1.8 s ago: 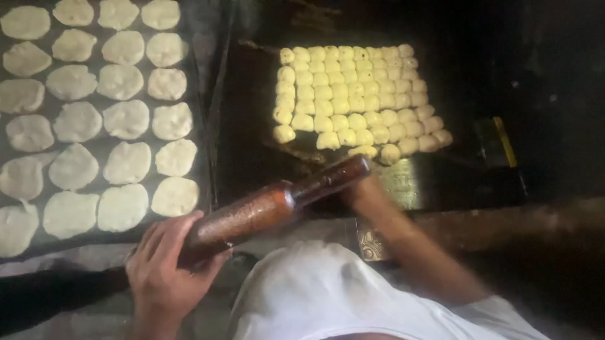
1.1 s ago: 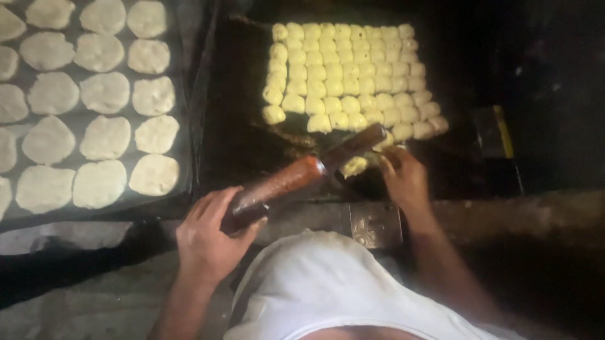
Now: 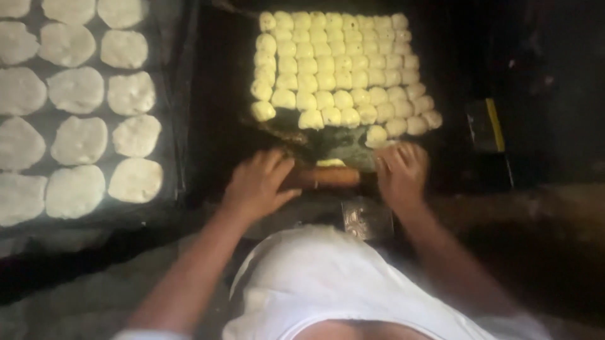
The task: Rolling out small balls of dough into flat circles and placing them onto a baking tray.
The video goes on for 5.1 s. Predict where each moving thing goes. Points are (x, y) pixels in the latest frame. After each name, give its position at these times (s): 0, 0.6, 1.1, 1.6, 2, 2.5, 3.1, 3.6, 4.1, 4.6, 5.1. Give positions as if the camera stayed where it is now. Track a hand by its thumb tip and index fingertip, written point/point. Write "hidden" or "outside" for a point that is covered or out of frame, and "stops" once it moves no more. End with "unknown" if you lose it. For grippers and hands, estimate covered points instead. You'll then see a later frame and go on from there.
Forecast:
dark wooden rolling pin: (320, 178) (326, 196) (106, 256) (28, 271) (38, 256) (191, 209) (265, 172) (304, 172) (305, 190) (186, 233) outside
piece of dough: (331, 165) (329, 173) (208, 167) outside outside hidden hidden hidden hidden hidden hidden
piece of dough: (376, 136) (376, 136) hidden hidden hidden (347, 132) (339, 167) (321, 178) (321, 178) (305, 206) (93, 213)
left hand: (293, 191)/(287, 158) (295, 206)/(303, 170) (93, 292)/(37, 262) (32, 323)/outside (31, 297)/outside (174, 243)/(141, 204) (252, 202)/(228, 173) (275, 189)/(271, 154) (274, 208)/(284, 173) (162, 274)/(128, 229) outside
right hand: (376, 156)/(377, 158) (364, 163)/(364, 151) (268, 141)/(268, 131) outside (115, 71)/(94, 64) (339, 168)/(336, 160) (330, 193)/(333, 151) (367, 183)/(368, 180) (358, 185)/(356, 179) (331, 185)/(331, 166) (147, 204)/(134, 198)

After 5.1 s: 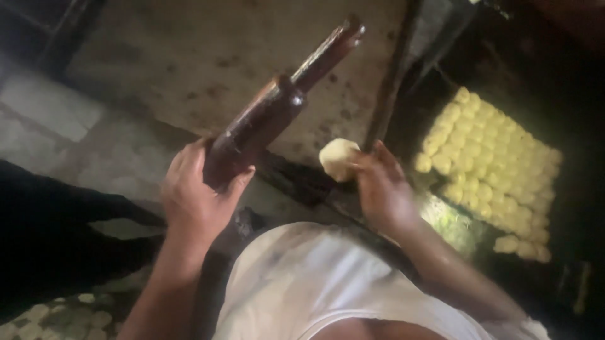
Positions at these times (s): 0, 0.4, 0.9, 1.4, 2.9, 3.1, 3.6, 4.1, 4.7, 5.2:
dark wooden rolling pin: (253, 130) (215, 141) (230, 141) (233, 133) (150, 165) (202, 141) (211, 127) (233, 131) (223, 133) (224, 135)
stained metal baking tray: (241, 76) (241, 76) (241, 76) (241, 76) outside outside outside outside (349, 45) (315, 43)
piece of dough: (339, 159) (342, 173) (346, 166) (418, 195) hidden hidden (499, 141) stops
left hand: (251, 167)/(218, 140) (235, 175)/(203, 156) (246, 174)/(218, 155) (244, 167)/(222, 150) (189, 192)/(166, 189) (218, 168)/(204, 167) (235, 164)/(224, 164) (244, 160)/(225, 155) (238, 161)/(216, 153) (238, 165)/(220, 154)
right hand: (361, 174)/(354, 165) (380, 169)/(374, 149) (359, 163)/(362, 161) (437, 195)/(441, 192) outside outside (457, 0)/outside outside (467, 61)/(467, 54) (444, 65)/(465, 57)

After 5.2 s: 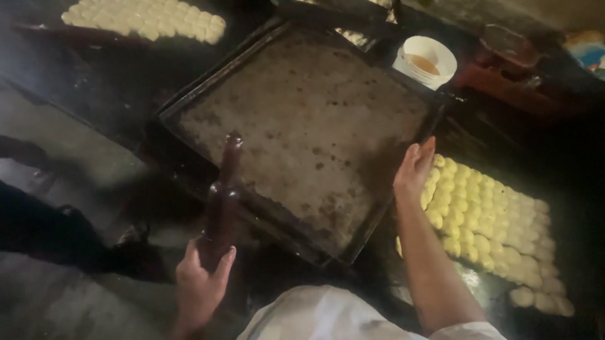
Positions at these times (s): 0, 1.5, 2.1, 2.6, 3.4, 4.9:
dark wooden rolling pin: (220, 223) (220, 219) (227, 220) (232, 229) (269, 207) (416, 302)
stained metal baking tray: (302, 137) (259, 153) stops
piece of dough: (400, 246) (385, 250) (334, 233) (319, 224) (314, 212) (314, 212)
piece of dough: (389, 228) (389, 228) (389, 228) (389, 228) (423, 232) (433, 291)
left hand: (231, 250)/(217, 240) (236, 245)/(222, 230) (236, 249)/(224, 234) (241, 254)/(226, 234) (281, 243)/(265, 224) (391, 299)/(410, 279)
right hand: (413, 147)/(433, 137) (404, 252)/(409, 242) (362, 227)/(364, 211) (327, 263)/(335, 218) (423, 245)/(430, 226) (465, 313)/(465, 301)

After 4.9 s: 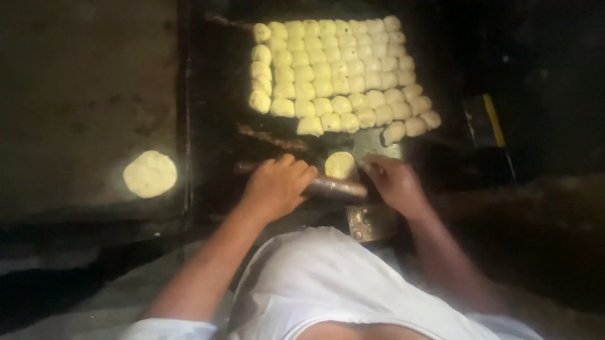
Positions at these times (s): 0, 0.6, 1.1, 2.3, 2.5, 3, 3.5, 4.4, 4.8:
dark wooden rolling pin: (326, 186) (150, 221) (69, 261) (280, 186) (299, 164) (336, 146) (317, 221) (152, 246) (156, 213)
piece of dough: (339, 165) (259, 170) (141, 188) stops
piece of dough: (309, 126) hidden hidden (371, 155) (353, 171) (343, 170) (343, 177) (133, 99) (133, 99)
piece of dough: (260, 102) (260, 102) (260, 102) (260, 102) (260, 102) (260, 102) (260, 102) (260, 102) (275, 99)
left hand: (303, 198)/(311, 171) (152, 252)/(98, 234) (84, 290)/(19, 285) (266, 221)/(239, 188) (284, 196)/(264, 164) (317, 142)/(301, 122) (282, 225)/(291, 206) (138, 284)/(81, 264) (141, 243)/(79, 234)
right hand: (370, 170)/(367, 160) (291, 148)/(289, 124) (203, 148)/(199, 112) (362, 183)/(361, 157) (336, 206)/(342, 163) (395, 136)/(396, 133) (350, 170)/(357, 160) (307, 69)/(294, 65) (288, 108)/(283, 96)

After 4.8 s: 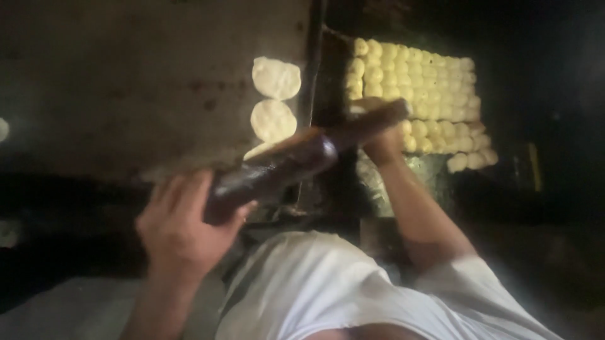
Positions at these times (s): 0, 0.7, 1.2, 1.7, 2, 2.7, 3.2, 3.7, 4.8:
dark wooden rolling pin: (271, 176) (388, 166) (394, 165) (383, 228) (308, 210) (242, 204) (321, 184) (366, 175) (357, 230)
piece of dough: (364, 107) (404, 189) (399, 188) (405, 190) (361, 170) (296, 45) stops
piece of dough: (390, 120) (390, 120) (390, 120) (390, 120) (390, 120) (425, 147) (450, 167) (413, 198) (410, 176)
left hand: (248, 199)/(211, 175) (361, 187)/(358, 155) (380, 157)/(366, 141) (338, 220)/(362, 197) (276, 227)/(267, 189) (215, 234)/(186, 208) (291, 209)/(271, 177) (352, 194)/(349, 164) (328, 254)/(324, 207)
right hand: (365, 118)/(365, 106) (389, 224)/(395, 194) (454, 162)/(452, 160) (408, 200)/(412, 171) (382, 153)/(383, 158) (454, 88)/(447, 82) (449, 177)/(456, 155) (392, 229)/(398, 199) (410, 174)/(412, 172)

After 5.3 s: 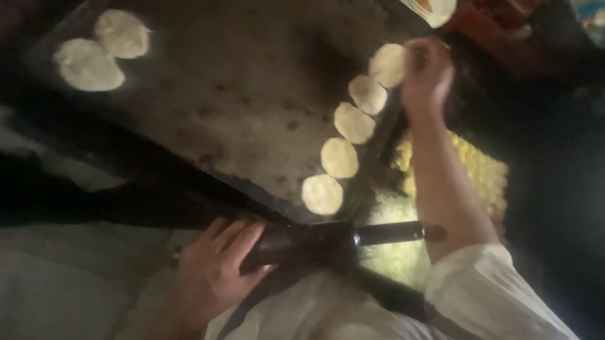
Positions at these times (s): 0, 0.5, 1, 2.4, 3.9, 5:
dark wooden rolling pin: (301, 244) (293, 230) (288, 224) (409, 253) (384, 282) (285, 202)
piece of dough: hidden hidden hidden (438, 264) (419, 269) (408, 50)
left hand: (271, 267)/(262, 221) (266, 252)/(256, 211) (258, 245)/(245, 209) (382, 271)/(386, 234) (334, 291)/(362, 252) (248, 232)/(240, 189)
right hand: (412, 50)/(413, 43) (393, 68)/(391, 69) (373, 82)/(382, 58) (420, 274)/(433, 251) (418, 260)/(421, 257) (450, 100)/(443, 78)

